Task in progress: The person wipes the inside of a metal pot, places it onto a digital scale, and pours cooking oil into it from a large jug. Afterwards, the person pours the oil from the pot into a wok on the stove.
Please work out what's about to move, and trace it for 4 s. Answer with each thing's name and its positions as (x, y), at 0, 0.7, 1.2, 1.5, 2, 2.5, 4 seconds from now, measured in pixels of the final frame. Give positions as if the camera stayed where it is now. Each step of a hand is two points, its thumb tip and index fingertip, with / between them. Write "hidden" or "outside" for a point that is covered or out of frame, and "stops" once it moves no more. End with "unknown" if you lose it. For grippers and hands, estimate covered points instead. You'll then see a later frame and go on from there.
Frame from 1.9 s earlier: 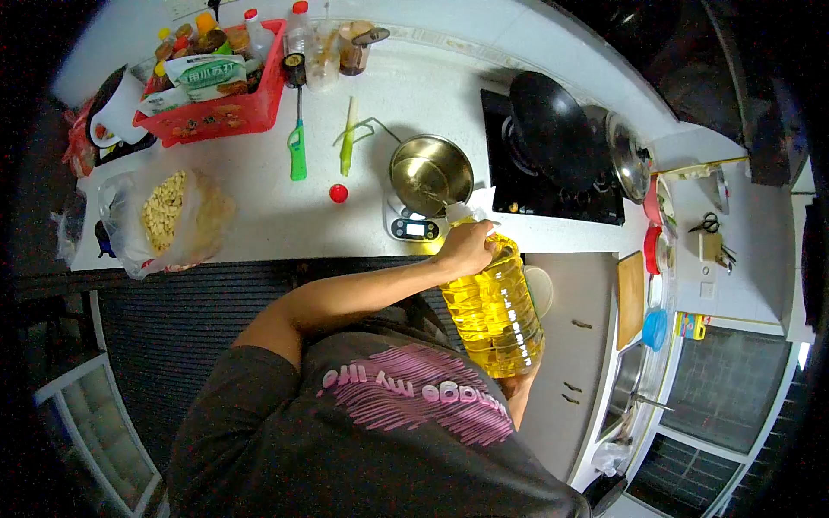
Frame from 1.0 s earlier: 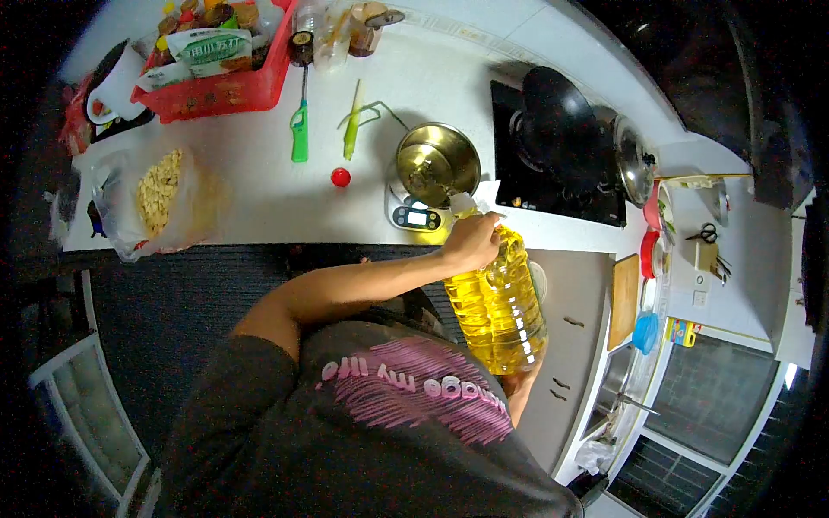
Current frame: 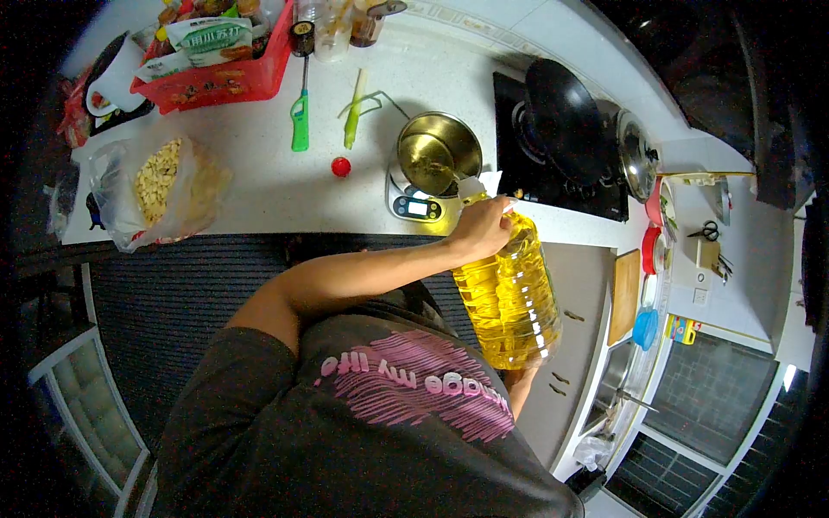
left hand: (506, 217)/(508, 206) (504, 219)/(502, 211) (494, 210)/(493, 201) (497, 206)/(496, 193) (507, 212)/(506, 198) (509, 222)/(507, 205) (504, 227)/(503, 210)
right hand: (551, 326)/(537, 307) (561, 321)/(550, 300) (554, 328)/(542, 303) (549, 335)/(535, 309) (546, 323)/(529, 299) stops

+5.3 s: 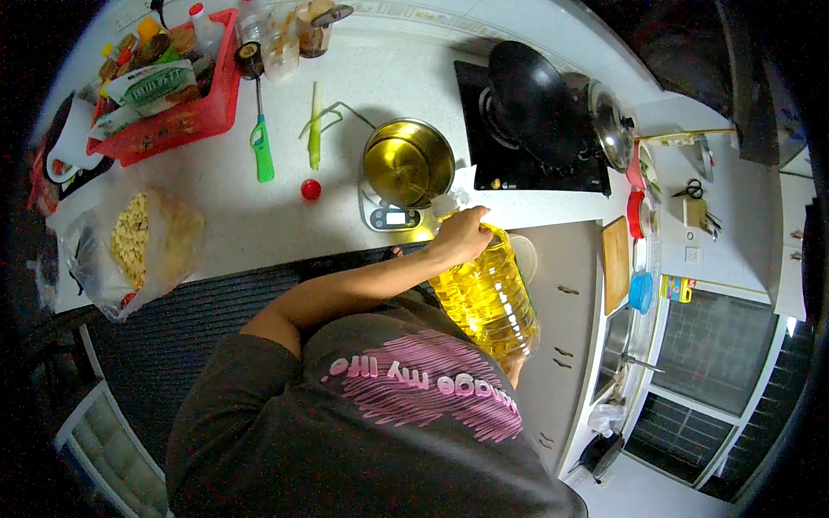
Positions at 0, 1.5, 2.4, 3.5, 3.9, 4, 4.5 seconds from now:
large plastic jug of yellow oil: (482, 286) (481, 284) (480, 281) (478, 273) (472, 267) stops
left hand: (489, 230)/(484, 211) (487, 232)/(481, 211) (487, 229)/(480, 206) (487, 223)/(480, 201) (491, 214)/(485, 190) stops

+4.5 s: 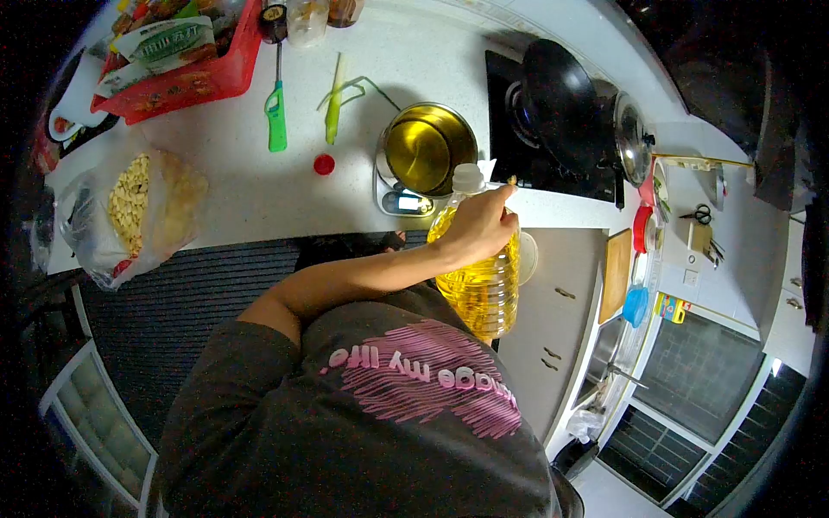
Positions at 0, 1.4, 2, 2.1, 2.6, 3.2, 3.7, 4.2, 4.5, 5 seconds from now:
large plastic jug of yellow oil: (477, 262) (221, 205) (237, 203) stops
small stainless steel pot: (430, 149) (430, 149) (431, 151) (431, 151) (542, 126) (640, 125) (636, 130) (602, 116) (589, 108) (595, 105)
left hand: (517, 215)/(514, 189) (156, 187)/(175, 169) (190, 213)/(199, 180) (200, 225)/(203, 186) (178, 308)/(160, 281) (249, 359)/(227, 338) (273, 366)/(251, 346) (287, 368)/(264, 351) (287, 383)/(264, 368) (277, 374)/(256, 358)
right hand: (524, 290)/(510, 270) (446, 202)/(426, 210) (442, 183)/(431, 178) (444, 182)/(435, 177) (571, 171)/(552, 151) (644, 151)/(634, 145) (642, 154)/(636, 147) (613, 136)/(607, 134) (599, 128)/(596, 126) (605, 123)/(603, 122)

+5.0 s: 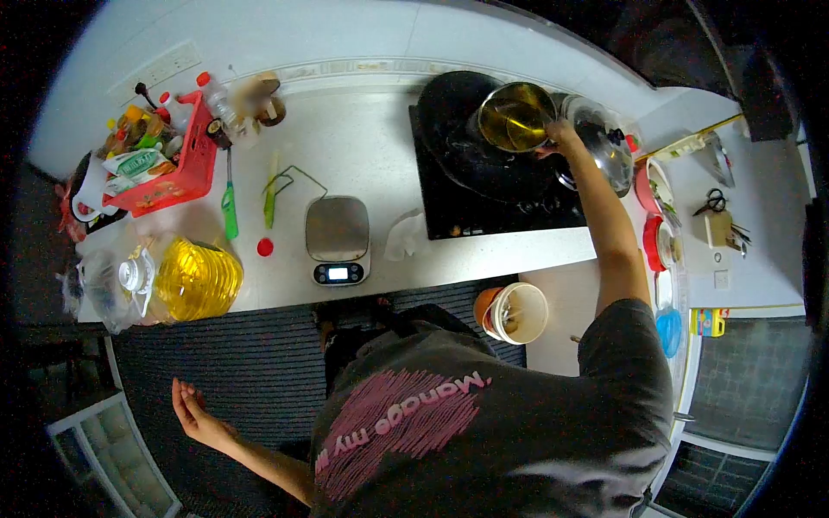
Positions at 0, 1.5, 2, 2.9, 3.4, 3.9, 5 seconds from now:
small stainless steel pot: (518, 118) (533, 101) (535, 84) (535, 102) (527, 105) (534, 106) (523, 125)
left hand: (182, 393)/(174, 380) (514, 478)/(541, 471) outside (208, 385)/(201, 365) (149, 378)/(140, 359) (143, 365)/(137, 346) (141, 362)/(134, 342)
right hand: (536, 133)/(535, 133) (555, 106)/(566, 78) (568, 106)/(573, 70) (564, 141)/(577, 102) (556, 145)/(573, 107) (556, 147)/(581, 115) (548, 158)/(570, 127)

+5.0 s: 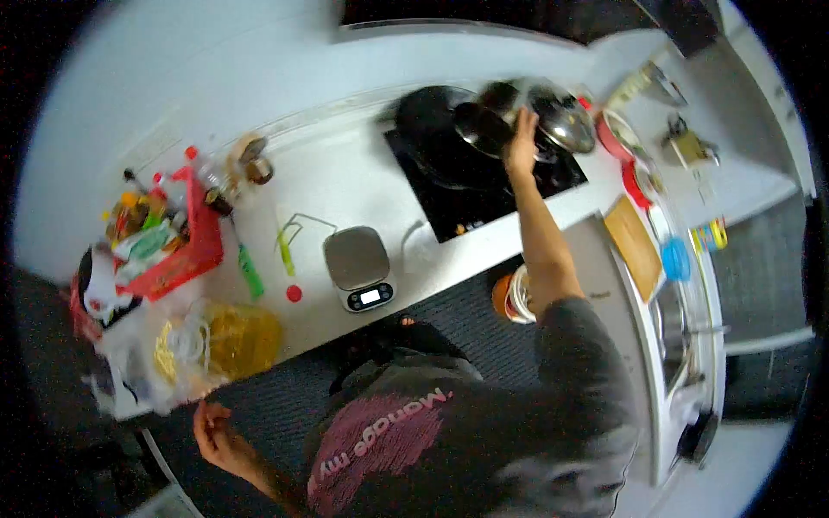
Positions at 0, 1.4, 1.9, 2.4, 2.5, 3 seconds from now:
small stainless steel pot: (490, 119) (485, 104) (483, 117) (510, 113) stops
left hand: (213, 421)/(201, 404) (191, 422)/(173, 404) (186, 421)/(171, 405) (186, 423)/(170, 405) (185, 422)/(173, 405) (185, 431)/(178, 410)
right hand: (519, 140)/(528, 108) (506, 138)/(524, 106) (503, 141)/(523, 109) (511, 136)/(508, 132) stops

